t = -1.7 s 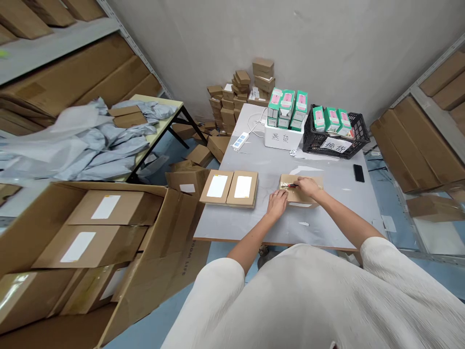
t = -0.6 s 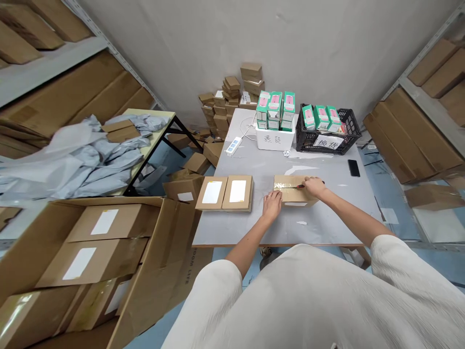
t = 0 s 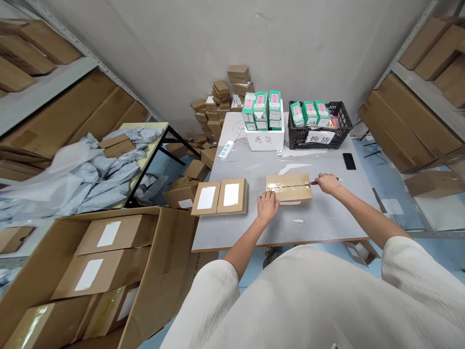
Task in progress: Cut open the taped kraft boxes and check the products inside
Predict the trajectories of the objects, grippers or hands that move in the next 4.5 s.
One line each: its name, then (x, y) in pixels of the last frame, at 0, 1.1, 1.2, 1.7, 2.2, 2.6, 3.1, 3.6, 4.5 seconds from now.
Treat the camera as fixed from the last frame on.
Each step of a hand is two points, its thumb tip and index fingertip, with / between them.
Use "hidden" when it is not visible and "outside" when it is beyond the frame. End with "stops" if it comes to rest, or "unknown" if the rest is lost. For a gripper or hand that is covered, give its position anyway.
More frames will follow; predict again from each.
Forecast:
red and black utility knife: (315, 182) (317, 183) (317, 183) (316, 183) (323, 189) (323, 194) (327, 193) (319, 189) (318, 189)
left hand: (277, 200)/(277, 192) (294, 202)/(293, 189) (294, 202)/(294, 189) (294, 202)/(295, 188) (294, 203)/(296, 188) (294, 203)/(295, 188) (295, 202)/(295, 182) (292, 187)/(293, 175) (292, 186)/(293, 177)
right hand: (321, 182)/(318, 184) (323, 183)/(319, 184) (323, 183)/(319, 184) (319, 184)/(316, 184) (316, 191)/(318, 193) (315, 193)/(318, 195) (318, 191)/(323, 193) (320, 190)/(315, 188) (319, 191)/(314, 186)

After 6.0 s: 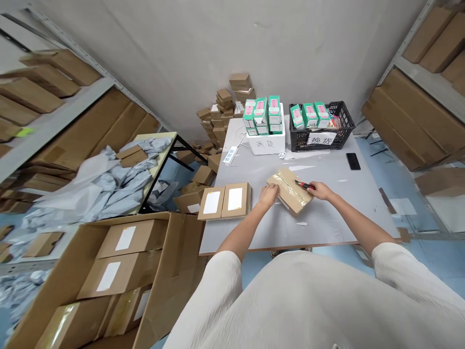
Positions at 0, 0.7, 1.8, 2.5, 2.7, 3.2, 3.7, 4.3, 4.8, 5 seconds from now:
taped kraft box: (289, 190) (289, 189) (280, 191) stops
red and black utility knife: (306, 185) (305, 179) (311, 182) (311, 186) (310, 187) (312, 191) (314, 187) (313, 194) stops
left hand: (277, 194)/(279, 190) (307, 195)/(291, 181) (294, 201)/(297, 184) (291, 205)/(297, 192) (291, 206)/(297, 192) (291, 206)/(297, 192) (291, 194)/(294, 181) (288, 190)/(288, 180) stops
right hand: (308, 189)/(308, 189) (304, 183)/(305, 183) (312, 184)/(312, 184) (313, 186)/(311, 187) (311, 188)/(310, 189) (311, 193)/(312, 195) (314, 189)/(315, 189) (314, 197)/(309, 192) stops

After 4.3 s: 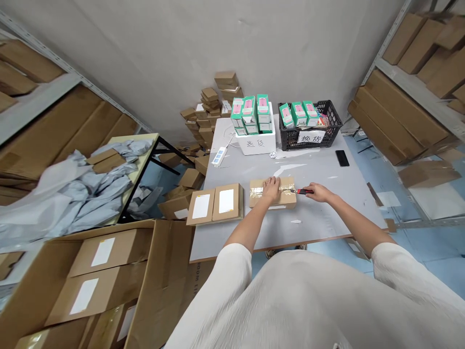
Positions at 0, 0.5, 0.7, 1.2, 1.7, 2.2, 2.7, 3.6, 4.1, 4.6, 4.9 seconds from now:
red and black utility knife: (305, 192) (304, 189) (305, 189) (313, 176) (317, 186) (318, 187) (313, 190) stops
left hand: (280, 190)/(280, 179) (280, 189)/(280, 181) (280, 189)/(280, 181) (280, 190)/(280, 182) (281, 197)/(280, 185) (282, 204)/(279, 192) (274, 199)/(275, 190) (260, 198)/(252, 182) (260, 200)/(256, 188) (260, 205)/(262, 193) (260, 205)/(263, 193)
right hand: (307, 195)/(301, 191) (306, 193)/(301, 188) (306, 193)/(301, 188) (316, 182)/(313, 176) (318, 193)/(319, 191) (315, 194)/(320, 193) (297, 185)/(297, 180) (292, 184)/(289, 180) (292, 176)/(292, 177) (291, 174)/(287, 172) (288, 177)/(287, 179)

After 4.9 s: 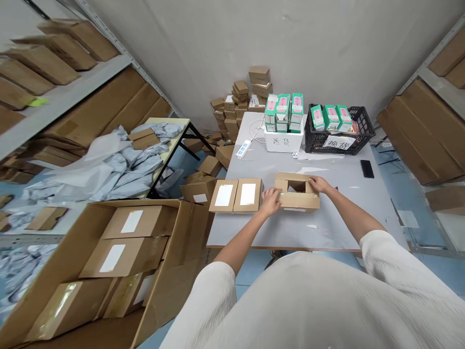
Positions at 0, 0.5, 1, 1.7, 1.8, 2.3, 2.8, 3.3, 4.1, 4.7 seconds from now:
left hand: (279, 203)/(283, 192) (281, 209)/(284, 203) (282, 214)/(290, 200) (278, 213)/(280, 185) (281, 211)/(285, 184) (278, 208)/(285, 180) unknown
right hand: (309, 179)/(307, 181) (308, 183)/(309, 185) (303, 191)/(308, 179) (312, 187)/(310, 178) (319, 186)/(317, 176) (332, 195)/(333, 181) (330, 193)/(324, 180) (288, 200)/(282, 198) (301, 188)/(298, 190) (309, 187)/(307, 185)

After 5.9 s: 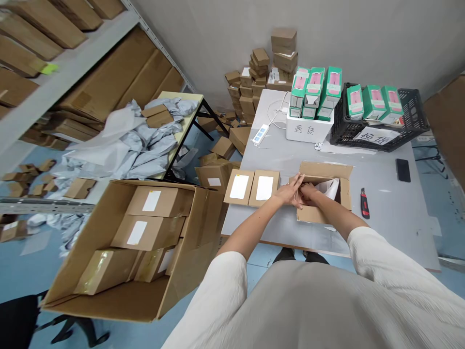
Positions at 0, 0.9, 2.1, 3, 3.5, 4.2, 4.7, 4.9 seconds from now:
taped kraft box: (324, 193) (321, 189) (319, 161) (322, 160) stops
flat colorful peach product pack: hidden (307, 183) (336, 169) (322, 187) (329, 191) (301, 215) (299, 213) (298, 212)
left hand: (303, 209)/(303, 174) (303, 205)/(301, 169) (303, 167)/(302, 164) (317, 181)/(311, 183) (324, 184)/(318, 182) (310, 184)/(308, 186) (297, 204)/(294, 203) (296, 210)/(292, 207)
right hand: (304, 199)/(299, 191) (316, 181)/(313, 179) (346, 171)/(346, 172) (331, 190)/(328, 184) (332, 194)/(331, 193) (324, 193)/(317, 192) (311, 210)/(308, 208) (304, 214)/(301, 210)

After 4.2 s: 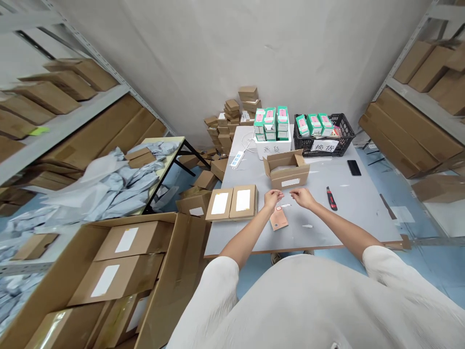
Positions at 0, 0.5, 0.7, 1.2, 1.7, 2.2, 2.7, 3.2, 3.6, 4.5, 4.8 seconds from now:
flat colorful peach product pack: (278, 218) (278, 218) (278, 219) (280, 221) (282, 198) (285, 196) (287, 191) (287, 187) (300, 183) (341, 156) (342, 143)
left hand: (282, 190)/(280, 192) (276, 212)/(274, 213) (277, 219)/(273, 218) (280, 221)/(275, 221) (283, 197)/(283, 202) (281, 189)/(281, 193) (285, 188)/(283, 189) (286, 190)/(283, 192) (297, 189)/(293, 189) (331, 170)/(328, 164) (334, 158)/(333, 152)
right hand: (293, 195)/(288, 195) (290, 215)/(286, 214) (286, 221)/(282, 218) (286, 223)/(285, 220) (281, 207)/(280, 205) (292, 195)/(293, 197) (291, 191)/(293, 192) (295, 184)/(296, 186) (308, 187)/(308, 183) (344, 165)/(340, 164) (343, 152)/(342, 152)

